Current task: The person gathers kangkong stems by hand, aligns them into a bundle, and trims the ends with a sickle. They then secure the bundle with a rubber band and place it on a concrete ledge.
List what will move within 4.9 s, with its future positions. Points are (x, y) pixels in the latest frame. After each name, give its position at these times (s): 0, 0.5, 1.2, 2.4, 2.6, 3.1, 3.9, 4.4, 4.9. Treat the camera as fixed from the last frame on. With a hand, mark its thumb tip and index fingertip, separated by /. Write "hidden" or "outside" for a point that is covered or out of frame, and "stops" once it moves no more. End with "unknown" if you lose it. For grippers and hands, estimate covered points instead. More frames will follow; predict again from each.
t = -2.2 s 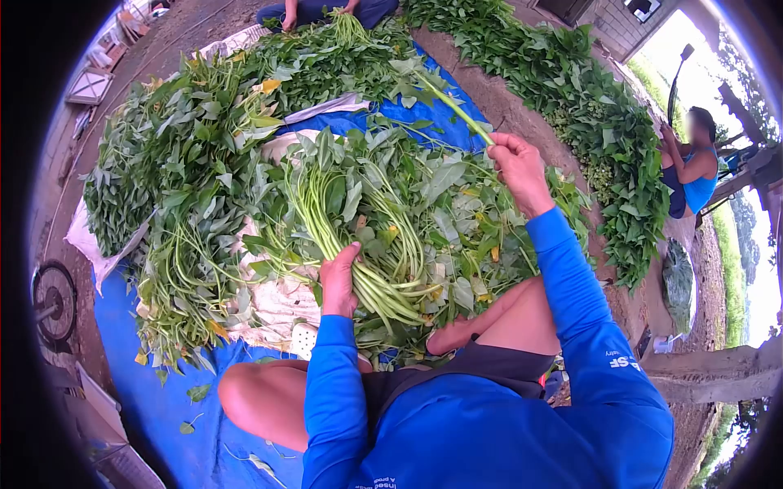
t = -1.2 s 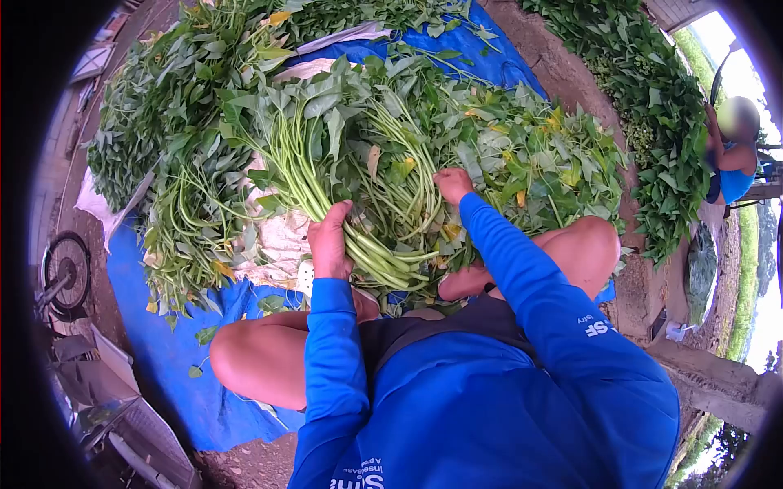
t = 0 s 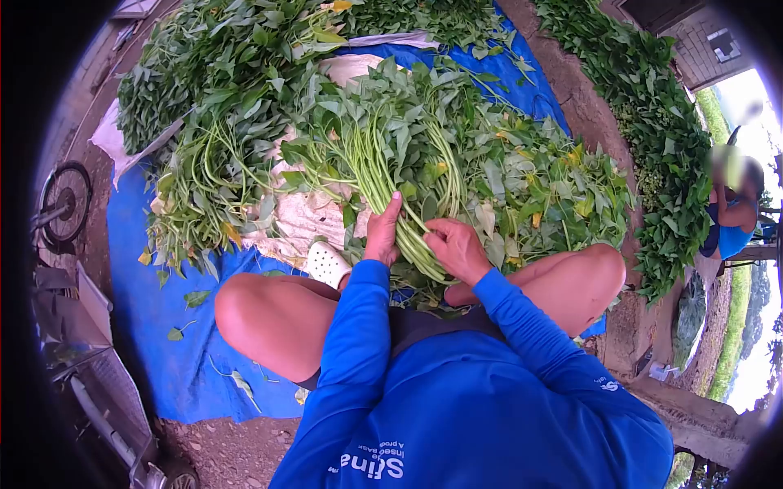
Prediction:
bundle of kangkong stems: (377, 183) (373, 182) (383, 174) (344, 163) (357, 163) (390, 181) (391, 177) (381, 193) (369, 165)
kangkong stem: hidden hidden hidden (490, 108) (524, 76) (426, 179) hidden hidden hidden
left hand: (398, 194)/(400, 197) (401, 194)/(398, 192) (405, 190)/(402, 190) (374, 174)/(371, 173) (385, 173)/(381, 170) (416, 192)/(415, 192) (418, 192)/(417, 194) (406, 204)/(404, 208) (391, 184)/(399, 187)
right hand: (428, 236)/(429, 224) (457, 239)/(455, 237) (437, 197)/(433, 206) (504, 136)/(499, 128) (543, 121)/(539, 110) (448, 214)/(445, 198) (475, 189)/(472, 178) (417, 238)/(415, 234) (443, 204)/(439, 200)

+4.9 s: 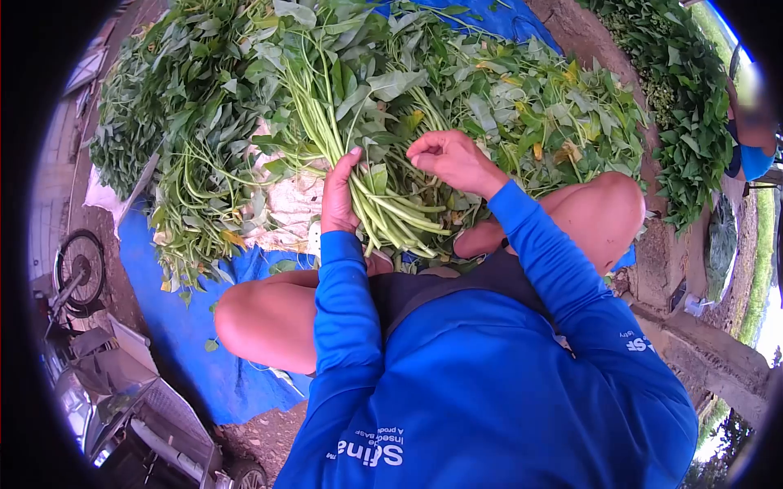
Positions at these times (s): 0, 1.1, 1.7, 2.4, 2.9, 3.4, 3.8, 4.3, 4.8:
bundle of kangkong stems: (328, 141) (293, 152) (289, 155) (310, 146) (334, 148) (342, 151) (345, 151) (361, 161) (353, 157)
kangkong stem: hidden hidden (421, 80) outside outside outside outside (383, 171) hidden
left hand: (355, 153)/(367, 152) (322, 152)/(324, 158) (315, 152)/(317, 157) (334, 147)/(338, 151) (359, 152)/(366, 159) (365, 154)/(373, 163) (367, 154)/(376, 162) (371, 159)/(390, 162) (378, 162)/(379, 162)
right hand: (415, 160)/(411, 156) (522, 120)/(529, 104) (435, 100)/(437, 98) (530, 22)/(524, 21) (547, 26)/(536, 14) outside (486, 36)/(479, 22) (421, 207)/(418, 205) (430, 215)/(432, 221)

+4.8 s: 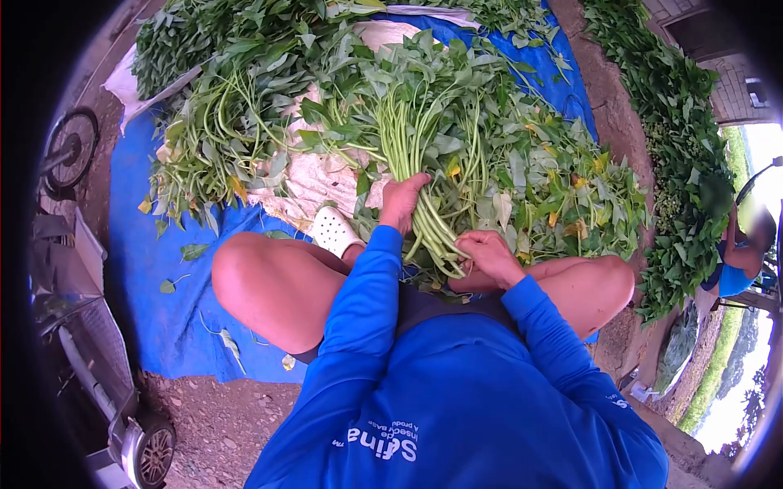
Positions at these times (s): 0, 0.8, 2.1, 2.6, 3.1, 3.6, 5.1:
bundle of kangkong stems: (404, 161) (357, 130) (417, 172) (445, 155) (413, 135) (431, 149) (353, 118)
left hand: (426, 176)/(424, 176) (385, 137)/(385, 139) (433, 180)/(441, 188) (461, 185)/(455, 177) (429, 156)/(433, 157) (452, 170)/(444, 170) (391, 138)/(386, 137)
right hand: (458, 242)/(454, 248) (463, 181)/(470, 185) (448, 212)/(449, 207) (469, 69)/(463, 73) (469, 231)/(468, 223) (482, 263)/(481, 259) (543, 208)/(543, 214)

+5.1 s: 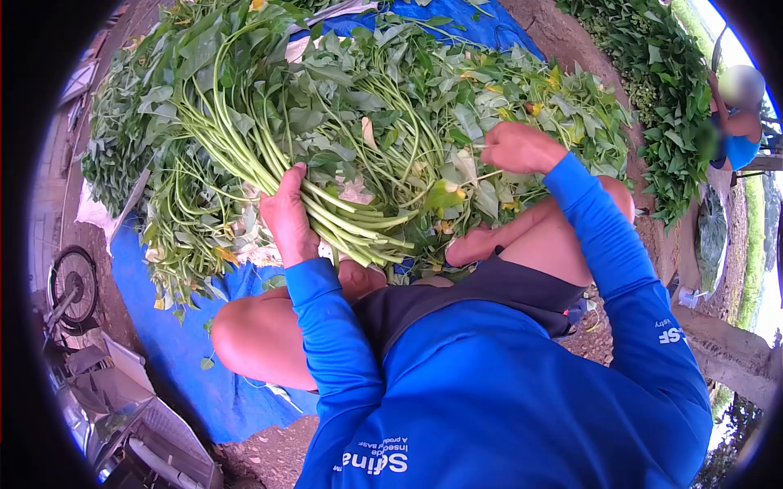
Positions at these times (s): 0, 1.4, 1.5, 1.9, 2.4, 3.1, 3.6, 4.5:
bundle of kangkong stems: (259, 165) (344, 165) (349, 171) (356, 174) (333, 160) (331, 156) (285, 161) (260, 169)
kangkong stem: hidden (361, 149) (371, 168) hidden hidden hidden hidden hidden
left hand: (299, 164)/(298, 164) (368, 164)/(379, 166) (371, 170)/(384, 172) (377, 172)/(373, 172) (359, 165)/(352, 161) (351, 164)/(358, 161) (315, 162)/(304, 158) (294, 164)/(284, 162)
right hand: (489, 154)/(496, 160) (395, 176)/(393, 160) (394, 191)/(394, 178) (394, 205)/(395, 202) (423, 205)/(418, 193) (416, 189)/(417, 183) (532, 124)/(545, 102) (406, 129)/(423, 92)

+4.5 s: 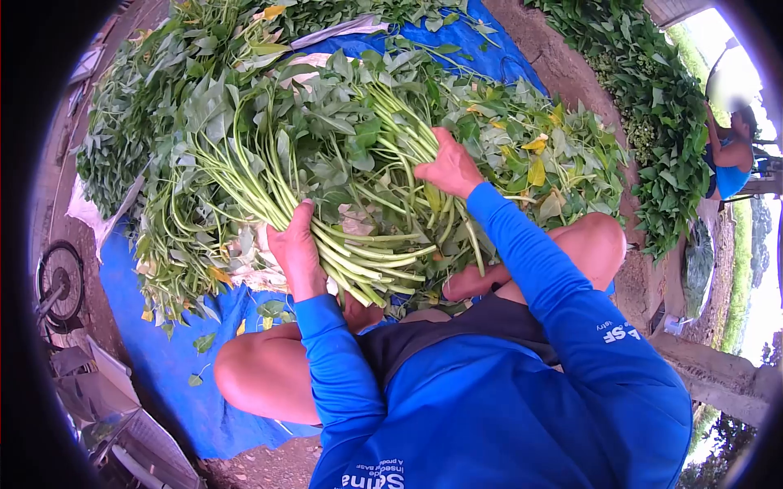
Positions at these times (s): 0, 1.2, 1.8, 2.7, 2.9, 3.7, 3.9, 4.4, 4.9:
bundle of kangkong stems: (269, 202) (282, 202) (287, 199) (350, 203) (365, 212) (366, 198) (361, 188) (340, 202) (321, 195)
kangkong stem: hidden (412, 135) (449, 92) (385, 186) (396, 209) hidden hidden hidden hidden
left hand: (306, 200)/(293, 195) (315, 202)/(302, 194) (328, 207)/(311, 196) (384, 210)/(373, 200) (391, 218)/(388, 210) (407, 215)/(375, 201) (402, 217)/(354, 201) (370, 220)/(356, 205) (356, 208)/(341, 196)
right hand: (417, 169)/(435, 130) (442, 150)/(439, 152) (486, 121)/(476, 121) (435, 220)/(427, 225) (427, 241)/(424, 248) (393, 196)/(398, 189) (375, 185)/(377, 191) (401, 178)/(401, 172) (428, 282)/(427, 277)

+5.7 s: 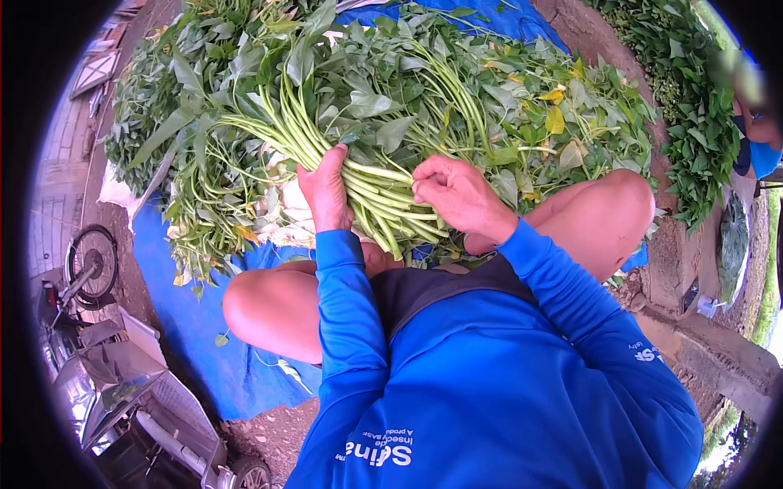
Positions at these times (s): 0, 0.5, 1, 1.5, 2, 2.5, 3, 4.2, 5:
bundle of kangkong stems: (303, 142) (278, 149) (280, 150) (295, 142) (336, 136) (378, 157) (337, 37) (376, 83) (286, 112)
kangkong stem: hidden hidden (426, 122) (462, 34) (441, 18) (403, 162) hidden hidden hidden
left hand: (341, 146)/(322, 138) (312, 148)/(296, 143) (315, 150)/(301, 146) (327, 146)/(313, 142) (367, 143)/(353, 135) (400, 162)/(403, 163) (287, 110)/(279, 81) (333, 121)/(325, 79) (324, 126)/(318, 118)
right hand: (413, 189)/(414, 192) (521, 129)/(524, 133) (451, 147)/(453, 147) (496, 80)/(496, 70) (481, 81)/(482, 62) (422, 194)/(423, 185) (471, 56)/(450, 35) (386, 124)/(355, 53) (414, 174)/(393, 163)

